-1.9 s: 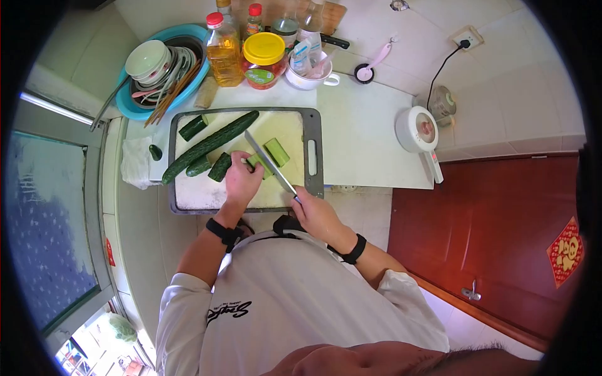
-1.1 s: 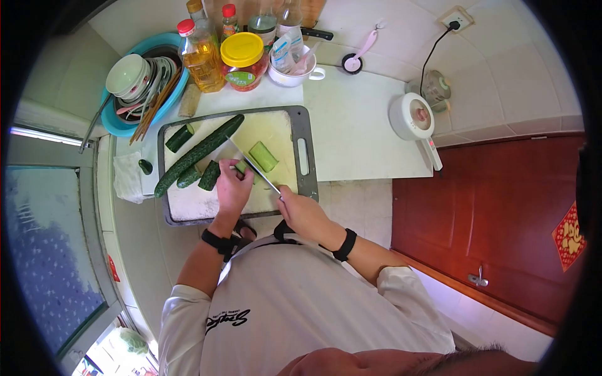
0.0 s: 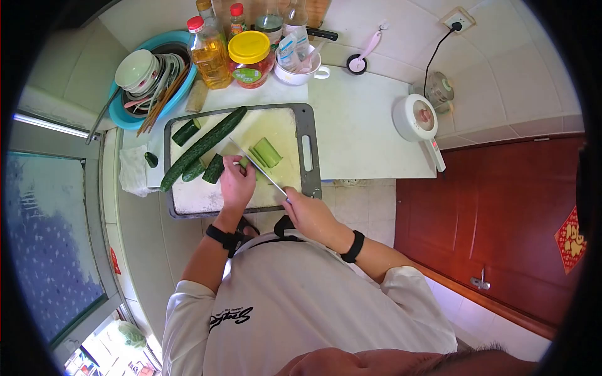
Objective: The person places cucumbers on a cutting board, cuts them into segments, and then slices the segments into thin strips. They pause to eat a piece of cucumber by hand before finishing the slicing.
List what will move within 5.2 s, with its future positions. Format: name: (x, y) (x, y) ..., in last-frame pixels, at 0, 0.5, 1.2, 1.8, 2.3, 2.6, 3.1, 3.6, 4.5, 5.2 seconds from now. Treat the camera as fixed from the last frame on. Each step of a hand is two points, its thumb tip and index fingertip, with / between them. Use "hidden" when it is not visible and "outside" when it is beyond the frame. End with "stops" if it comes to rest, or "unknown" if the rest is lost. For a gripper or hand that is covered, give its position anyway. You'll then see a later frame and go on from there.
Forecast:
steel cleaver with black handle: (259, 168) (255, 167) (260, 172) (255, 164) (251, 160) (254, 168) (247, 158) (250, 163) (248, 158) (252, 166)
left hand: (249, 165)/(237, 159) (249, 166)/(238, 159) (248, 167)/(243, 171) (248, 164)/(244, 168) (247, 164)/(244, 168) (243, 162)/(242, 167) (243, 162)/(242, 166) (245, 164)/(242, 169) stops
right hand: (285, 204)/(287, 194) (282, 203)/(287, 198) (287, 209)/(291, 202) (278, 200)/(284, 193) (275, 196)/(279, 189) (280, 206)/(286, 199) (272, 195)/(277, 187) (275, 199)/(281, 192) (271, 192)/(279, 186) (276, 198)/(283, 192)

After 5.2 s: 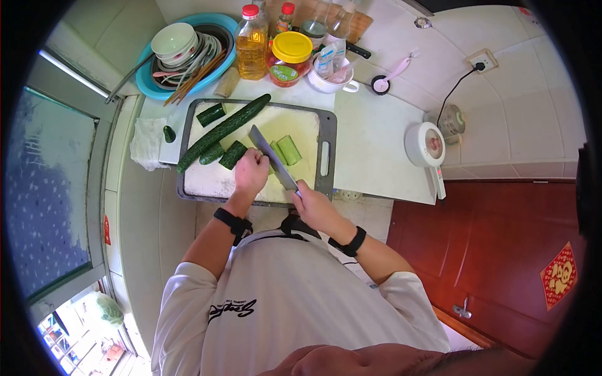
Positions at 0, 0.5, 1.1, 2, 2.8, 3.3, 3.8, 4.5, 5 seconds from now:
steel cleaver with black handle: (274, 160) (286, 154) (277, 159) (274, 164) (271, 160) (275, 147) (268, 158) (278, 174) (281, 163)
halved cucumber piece: (289, 150) (289, 150) (289, 150) (289, 150) (289, 150) (289, 150) (289, 150) (296, 154) (307, 106)
left hand: (264, 157)/(259, 164) (269, 159)/(260, 168) (267, 159)/(262, 167) (262, 162)/(259, 168) (260, 162)/(261, 170) (262, 161)/(261, 171) (261, 161)/(261, 168) (291, 143)/(299, 141) (301, 114)/(292, 110)
right hand: (292, 195)/(298, 190) (302, 198)/(304, 186) (297, 204)/(301, 191) (299, 209)/(303, 196) (296, 202)/(300, 194) (295, 190)/(303, 185) (291, 199)/(297, 192) (292, 200)/(300, 194) (299, 194)/(306, 187)

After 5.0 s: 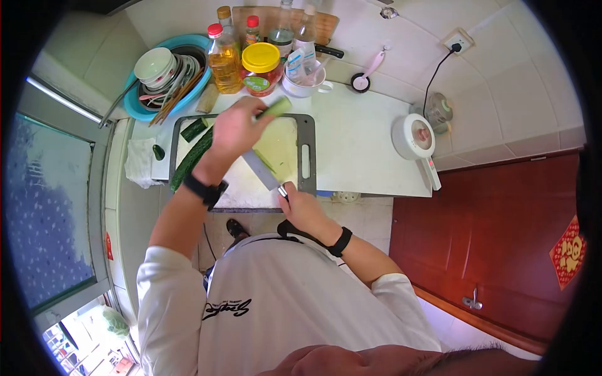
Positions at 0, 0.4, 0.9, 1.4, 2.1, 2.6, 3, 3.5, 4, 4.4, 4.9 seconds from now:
steel cleaver with black handle: (261, 169) (268, 142) (265, 160) (260, 150) (260, 157) (258, 152) (259, 155) (262, 160) (252, 145) (260, 161) (258, 161)
halved cucumber piece: (274, 111) (252, 157) stops
bunch of cucumber strips: (265, 161) (279, 142) (275, 144) stops
left hand: (269, 120)/(260, 117) (257, 159)/(253, 171) (256, 156)/(253, 170) (255, 156)/(252, 170) (255, 156)/(254, 173) (255, 156)/(252, 171) (255, 157)/(251, 170) (253, 156)/(254, 172) (250, 159)/(244, 170) (251, 158)/(247, 165) (250, 159)/(246, 165)
right hand: (280, 198)/(287, 190) (290, 179)/(297, 174) (290, 197)/(297, 191) (283, 188)/(291, 182) (285, 194)/(293, 188) (282, 189)/(291, 183) (285, 193)/(293, 187) (288, 197)/(296, 192) (275, 180)/(284, 177) (285, 198)/(294, 193) (285, 197)/(293, 192)

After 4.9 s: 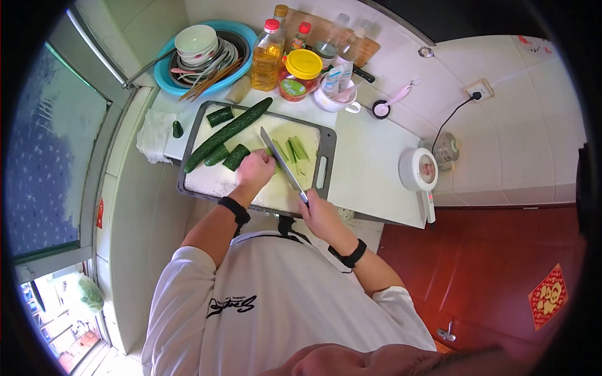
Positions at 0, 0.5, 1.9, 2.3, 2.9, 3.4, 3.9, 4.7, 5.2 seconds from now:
right hand: (300, 202)/(308, 198) (296, 198)/(305, 195) (298, 205)/(306, 203) (298, 204)/(307, 203) (299, 205)/(308, 202) (292, 192)/(300, 191) (292, 201)/(300, 200) (289, 198)/(296, 195) (298, 201)/(307, 201)

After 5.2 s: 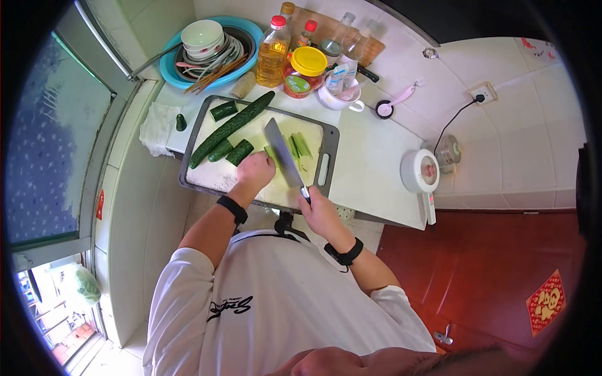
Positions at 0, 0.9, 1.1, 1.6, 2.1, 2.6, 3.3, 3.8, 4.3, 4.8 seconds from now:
steel cleaver with black handle: (284, 155) (286, 159) (292, 154) (286, 160) (281, 154) (277, 139) (305, 146) (286, 154) stops
dark green cucumber segment: (240, 152) (246, 154) (264, 160) (272, 157) (271, 158) (261, 162) (269, 154) (261, 150) (265, 150) (268, 150)
left hand: (270, 158)/(265, 164) (247, 162)/(239, 151) (265, 161)/(254, 159) (273, 160)/(261, 147) (272, 160)/(261, 147) (261, 164)/(251, 148) (278, 163)/(262, 144) (266, 156)/(254, 141) (268, 156)/(255, 145) (268, 155)/(259, 157)
right hand: (299, 197)/(308, 197) (300, 199)/(308, 198) (307, 191)/(314, 191) (304, 204)/(313, 201) (300, 196)/(309, 195) (288, 181)/(295, 181) (313, 189)/(318, 192) (299, 193)/(306, 194) stops

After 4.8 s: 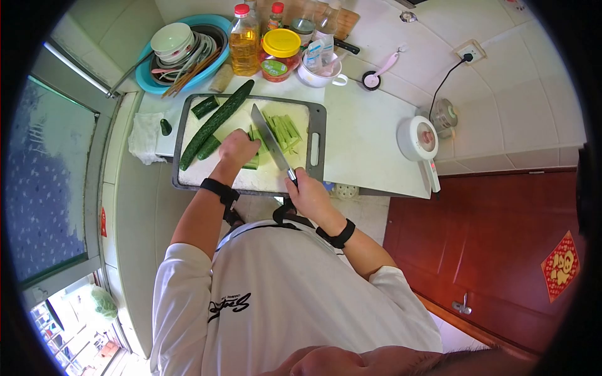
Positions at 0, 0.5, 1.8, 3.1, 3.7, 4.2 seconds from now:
steel cleaver with black handle: (271, 140) (269, 134) (268, 138) (261, 124) (283, 119) (263, 138)
left hand: (256, 144)/(247, 147) (256, 142)/(252, 151) (258, 141)/(254, 154) (250, 142)/(246, 153) (252, 130)/(244, 140) (255, 141)/(247, 153)
right hand: (288, 180)/(298, 179) (284, 174)/(293, 174) (284, 178)/(294, 178) (274, 161)/(284, 162) (295, 163)/(302, 164) (284, 177)/(293, 175)

